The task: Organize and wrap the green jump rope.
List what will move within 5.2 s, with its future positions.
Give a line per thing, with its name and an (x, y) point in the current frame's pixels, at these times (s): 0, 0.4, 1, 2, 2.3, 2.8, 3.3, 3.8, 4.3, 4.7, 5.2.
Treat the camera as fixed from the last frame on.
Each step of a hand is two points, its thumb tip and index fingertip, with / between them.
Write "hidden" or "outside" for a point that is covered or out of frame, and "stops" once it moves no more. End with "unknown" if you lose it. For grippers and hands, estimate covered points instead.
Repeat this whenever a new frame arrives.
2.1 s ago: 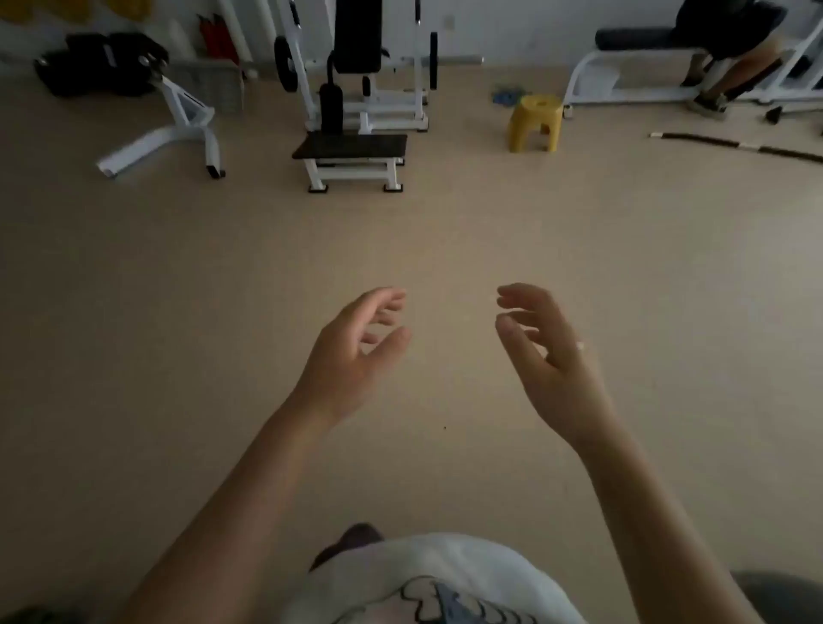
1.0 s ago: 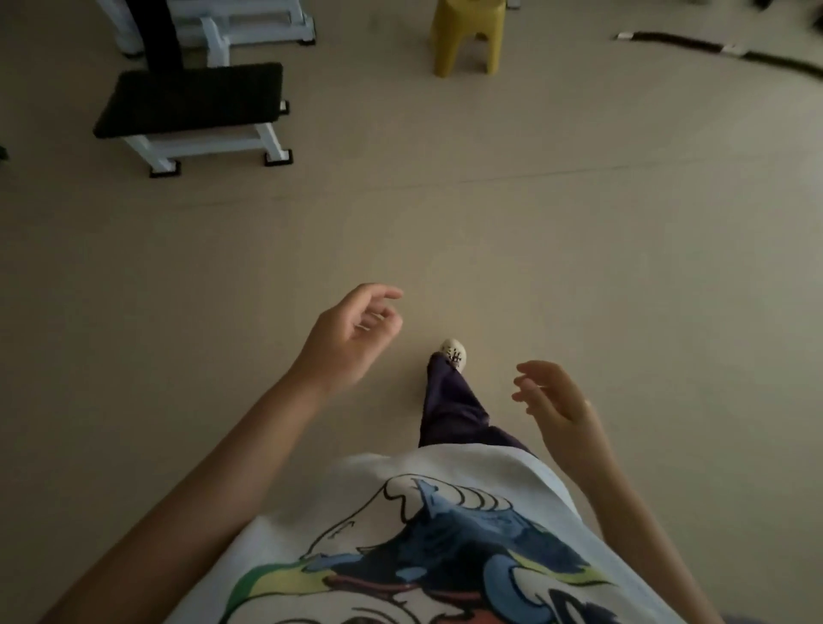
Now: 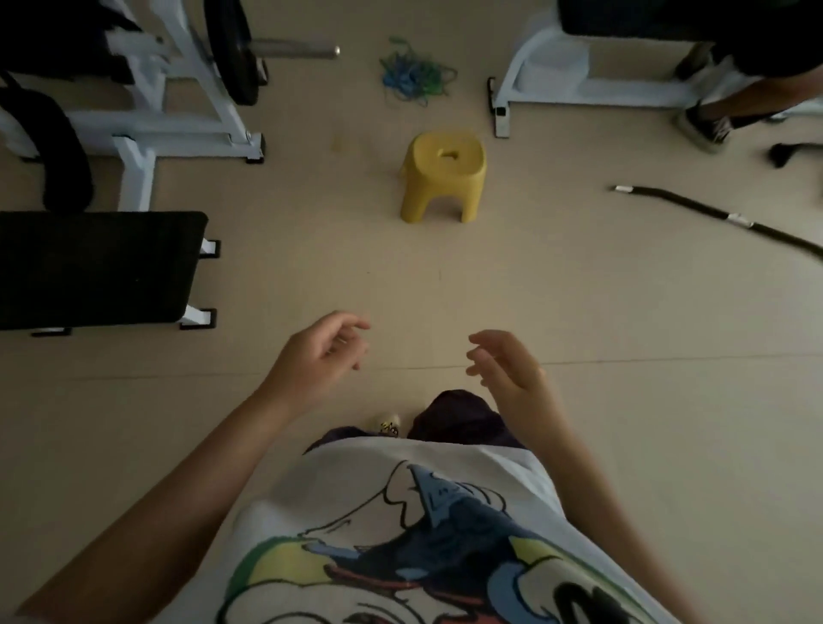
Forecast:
green jump rope: (432, 81) (432, 81) (432, 81) (432, 81) (432, 81) (432, 81) (432, 81) (432, 81) (435, 35) outside outside
tangled bunch of multicolored jump ropes: (411, 76) (411, 76) (411, 76) (411, 76) (411, 76) (411, 76) (411, 76) (411, 76) (423, 40) outside (435, 1)
left hand: (362, 339)/(373, 329) (461, 56)/(462, 58) outside outside outside outside outside (421, 65)/(416, 63) (424, 9)/(420, 13) outside outside
right hand: (474, 351)/(468, 339) (540, 148)/(538, 129) outside outside outside outside outside (425, 67)/(430, 71) (439, 18)/(441, 22) outside outside

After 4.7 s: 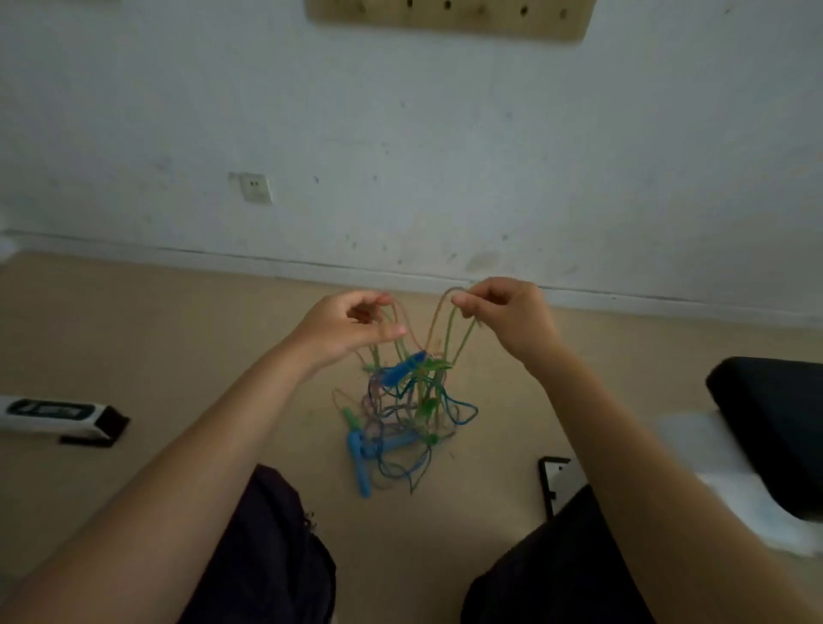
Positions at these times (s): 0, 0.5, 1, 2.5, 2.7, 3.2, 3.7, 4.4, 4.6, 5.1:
green jump rope: (430, 371) (429, 394) (436, 381) (405, 411) (411, 408) (379, 407) (378, 412) (392, 410) (387, 397) (381, 420)
tangled bunch of multicolored jump ropes: (399, 418) (397, 431) (410, 437) (385, 461) stops
left hand: (402, 329)/(394, 303) (410, 347)/(402, 334) (428, 331)/(427, 348) (397, 344)/(404, 354) (406, 349)/(412, 359) (418, 375)/(412, 386) (392, 368)/(390, 383) (398, 392)/(395, 402) (402, 378)/(400, 392) (411, 378)/(403, 378)
right hand: (451, 293)/(463, 309) (445, 309)/(452, 342) (440, 330)/(436, 321) (417, 359)/(417, 349) (415, 352)/(415, 359) (424, 339)/(422, 348) (447, 338)/(446, 325) (446, 334)/(453, 354) (438, 347)/(436, 353) (427, 361)/(429, 374)

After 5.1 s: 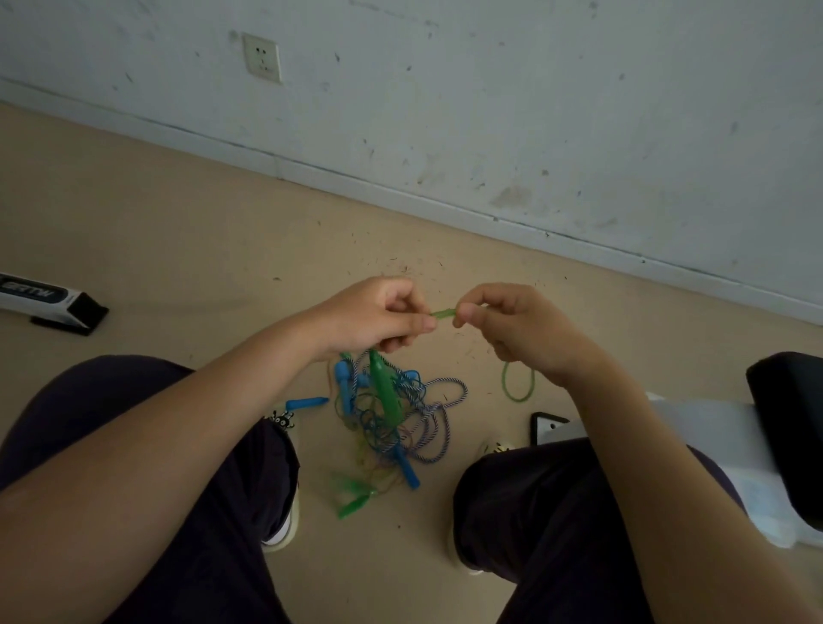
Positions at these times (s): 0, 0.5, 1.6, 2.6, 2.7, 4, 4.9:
green jump rope: (392, 367) (402, 352) (395, 320) (398, 318) (393, 313) (401, 310) (404, 320)
left hand: (435, 324)/(425, 322) (430, 320)/(429, 345) (427, 308)/(432, 318) (425, 324)/(430, 322) (414, 309)/(413, 316) (428, 299)/(428, 314) (424, 309)/(422, 325)
right hand: (459, 307)/(459, 324) (514, 259)/(505, 281) (481, 284)/(483, 281) (456, 309)/(465, 313) (484, 282)/(490, 286) (466, 283)/(476, 289) (486, 285)/(486, 284)

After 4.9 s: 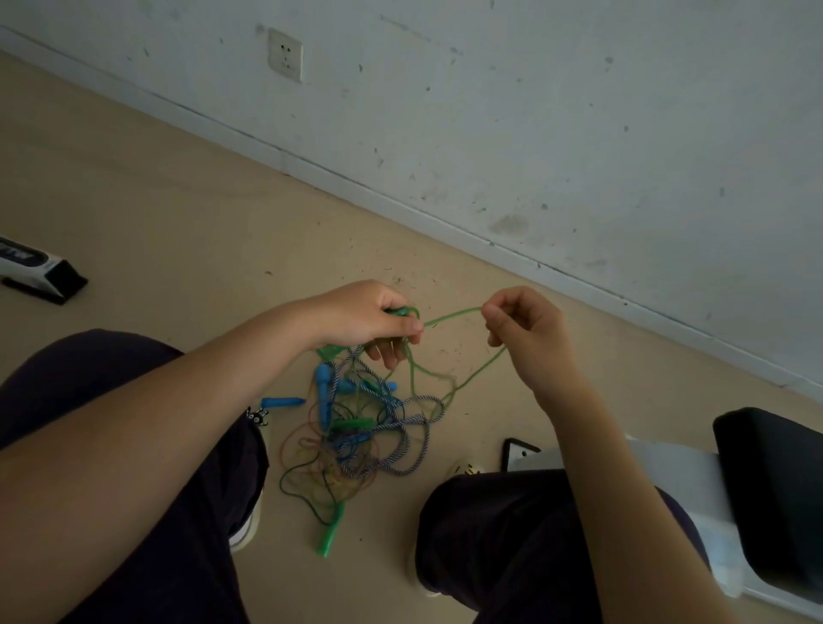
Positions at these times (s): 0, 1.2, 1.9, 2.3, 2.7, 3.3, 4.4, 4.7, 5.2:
green jump rope: (401, 332) (383, 350) (388, 351) (389, 366) stops
left hand: (422, 324)/(418, 339) (406, 333)/(403, 344) (411, 343)/(409, 362) (423, 356)/(422, 369) (413, 364)/(414, 371) (412, 372)/(403, 383) (404, 366)/(407, 378) (397, 376)/(404, 381) (412, 364)/(412, 375)
right hand: (485, 309)/(485, 308) (437, 371)/(426, 386) (472, 348)/(467, 342) (429, 361)/(433, 363) (415, 374)/(418, 363) (415, 377)/(422, 372) (412, 382)/(420, 367) (448, 348)/(457, 349) (418, 372)/(421, 366)

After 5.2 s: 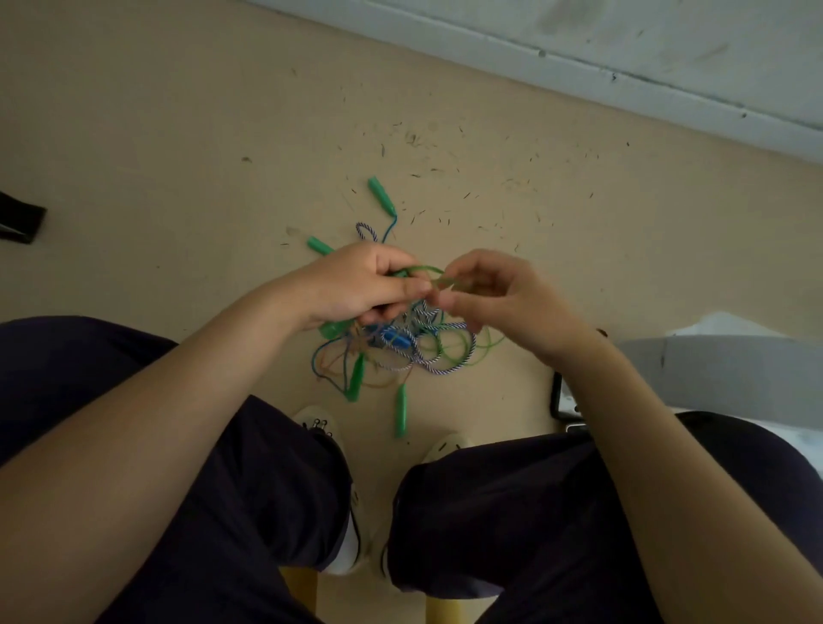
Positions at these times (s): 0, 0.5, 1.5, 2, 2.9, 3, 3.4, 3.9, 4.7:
green jump rope: (401, 293) (403, 285) (382, 349) (384, 357) (423, 325) (424, 310) (400, 264) (449, 355) (449, 315)
left hand: (429, 286)/(431, 301) (418, 280)/(418, 299) (445, 329)/(442, 349) (425, 370)/(438, 351) (446, 345)/(429, 350) (444, 326)/(426, 338) (425, 295)/(406, 285) (473, 352)/(455, 358) (474, 318)/(472, 310)
right hand: (438, 301)/(442, 287) (480, 255)/(480, 252) (457, 321)/(459, 328) (470, 319)/(462, 310) (471, 298)/(462, 307) (485, 288)/(476, 295) (477, 320)/(481, 316) (454, 316)/(467, 310) (464, 282)/(472, 303)

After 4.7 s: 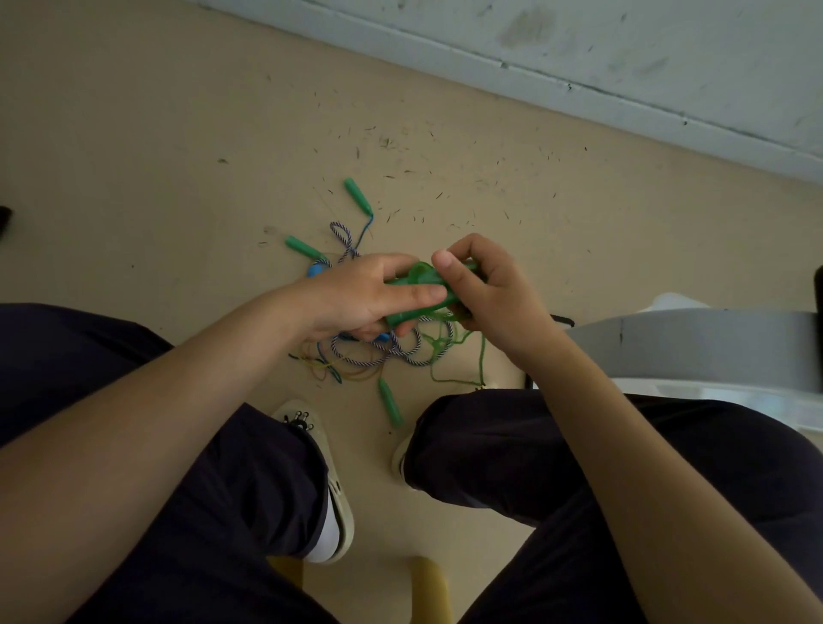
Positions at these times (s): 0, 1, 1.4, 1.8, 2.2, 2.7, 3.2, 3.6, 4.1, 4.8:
green jump rope: (424, 286) (412, 208) (401, 252) (449, 326) (439, 304) (403, 201) (420, 284) (427, 310) (427, 281) (418, 222)
left hand: (446, 285)/(445, 284) (411, 211)/(401, 236) (407, 255)/(379, 272) (448, 331)/(425, 332) (438, 309)/(413, 313) (398, 200)/(394, 228) (435, 286)/(405, 302) (431, 307)/(409, 320) (431, 281)/(419, 299) (413, 216)/(397, 254)
right hand: (437, 254)/(445, 274) (441, 266)/(419, 269) (445, 254)/(449, 278) (448, 260)/(436, 274) (436, 261)/(432, 280) (425, 278)/(414, 273) (437, 266)/(443, 280) (421, 296)/(460, 276) (429, 256)/(445, 253) (416, 259)/(408, 268)

